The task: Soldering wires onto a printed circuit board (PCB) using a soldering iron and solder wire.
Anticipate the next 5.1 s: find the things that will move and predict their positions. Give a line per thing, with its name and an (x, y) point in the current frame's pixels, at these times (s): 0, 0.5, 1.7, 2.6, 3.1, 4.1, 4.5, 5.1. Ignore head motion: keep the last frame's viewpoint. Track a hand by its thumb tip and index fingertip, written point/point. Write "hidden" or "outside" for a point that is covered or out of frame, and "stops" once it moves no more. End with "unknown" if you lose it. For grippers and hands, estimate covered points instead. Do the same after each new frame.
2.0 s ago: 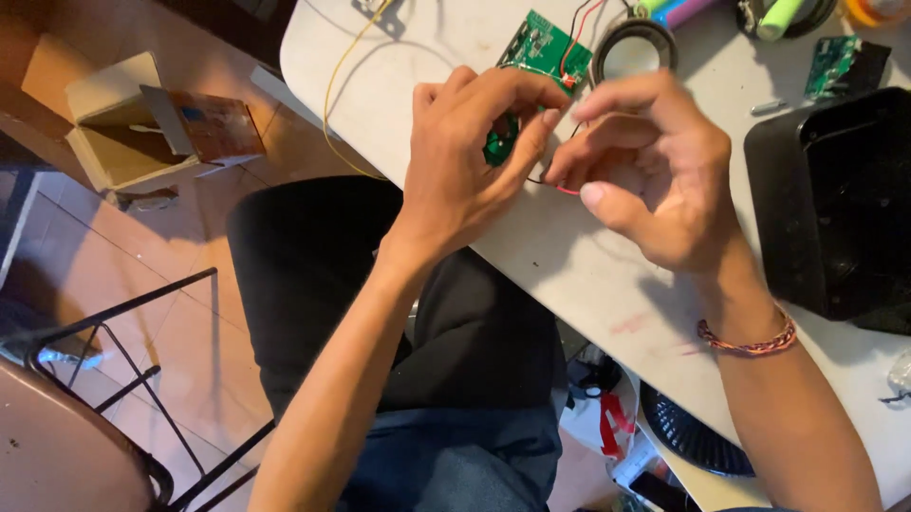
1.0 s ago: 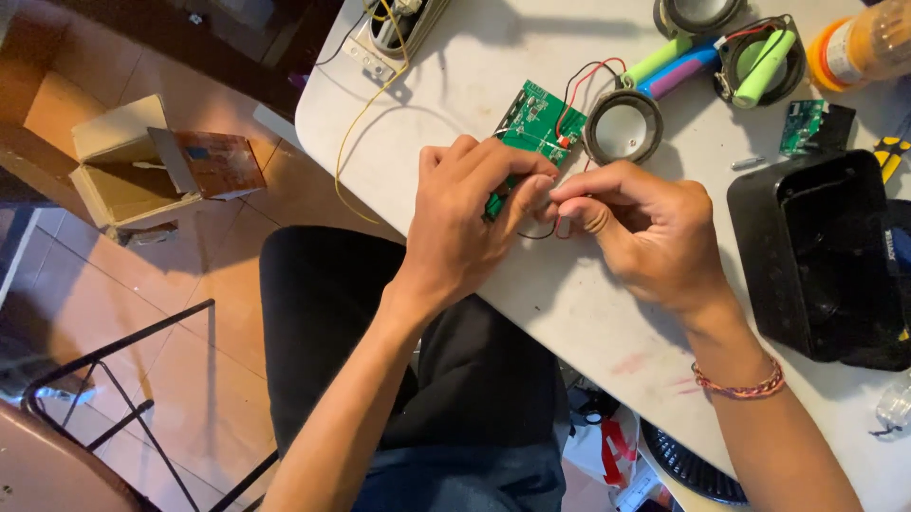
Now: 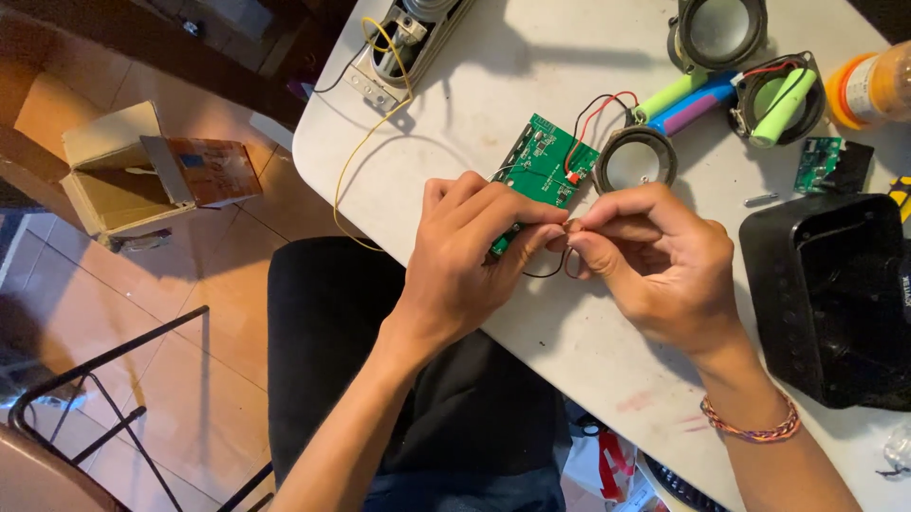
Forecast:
left hand: (561, 226)/(556, 224) (563, 234)/(560, 225) (568, 243)/(562, 230) (573, 244)/(559, 239) (577, 245)/(561, 242) (545, 227)/(544, 231) (489, 235)/(526, 231) (507, 282)/(546, 230)
right hand: (579, 239)/(595, 221) (579, 234)/(580, 230) (581, 240)/(581, 243) (580, 241)/(583, 244) (588, 246)/(588, 246) (617, 222)/(614, 224) (594, 228)/(593, 222) (588, 223)/(574, 215)

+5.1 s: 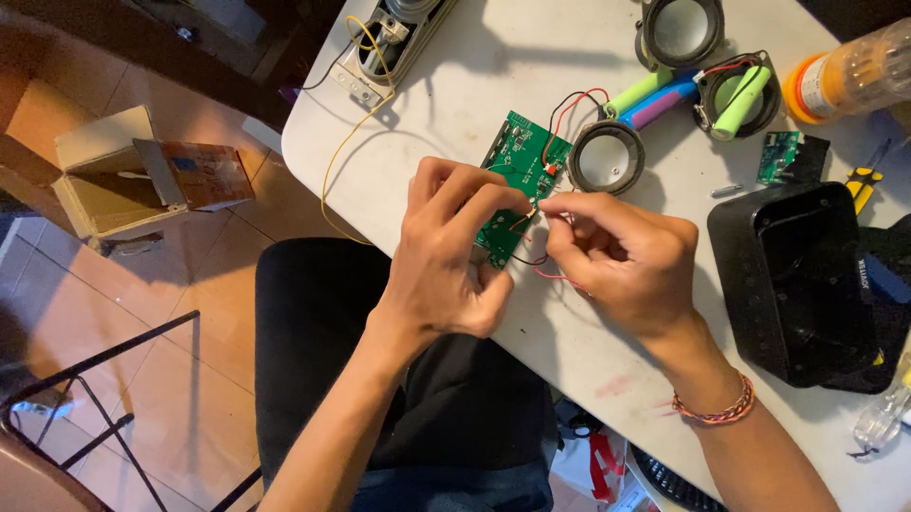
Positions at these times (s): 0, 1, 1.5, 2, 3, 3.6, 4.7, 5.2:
thin red and black wires: (544, 256) (543, 262) (541, 265) (544, 262) (542, 257) (539, 256) (539, 255) (531, 278)
left hand: (485, 268)/(520, 217) (511, 218)/(513, 216) (509, 220)/(511, 220) (513, 219)/(510, 220) (515, 248)/(529, 230) (523, 229)/(524, 234) (530, 217)/(516, 220) (516, 211)/(506, 234)
right hand: (563, 214)/(548, 206) (554, 208)/(532, 214) (549, 209)/(530, 214) (554, 208)/(533, 211) (553, 216)/(539, 213) (551, 225)/(540, 224) (561, 221)/(560, 216) (548, 223)/(555, 228)

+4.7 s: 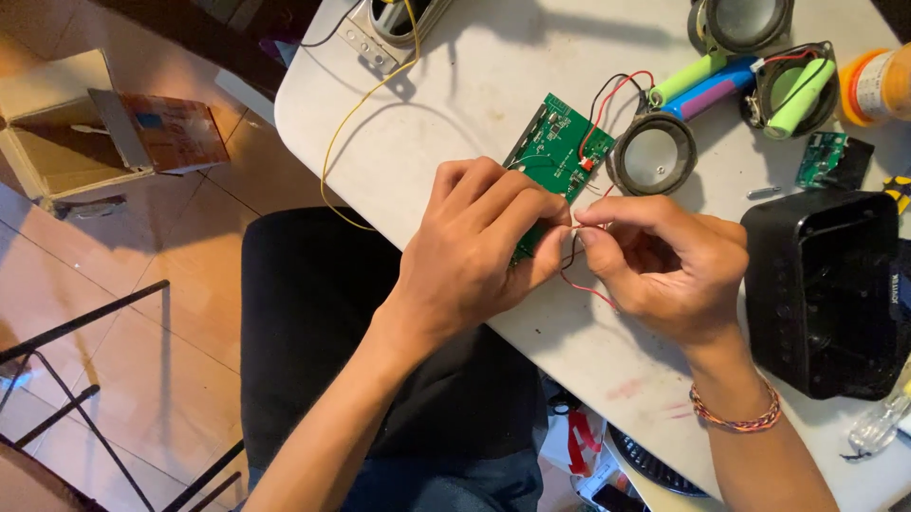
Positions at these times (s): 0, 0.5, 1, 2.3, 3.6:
thin red and black wires: (569, 257) (559, 281) (568, 255) (574, 258) (568, 265)
left hand: (567, 216)/(551, 219) (550, 208)/(538, 234) (547, 220)/(540, 234) (563, 220)/(551, 226) (573, 220)/(557, 227)
right hand: (593, 220)/(592, 214) (579, 221)/(584, 226) (605, 220)/(599, 214) (591, 225)/(587, 226) (594, 228)/(593, 237)

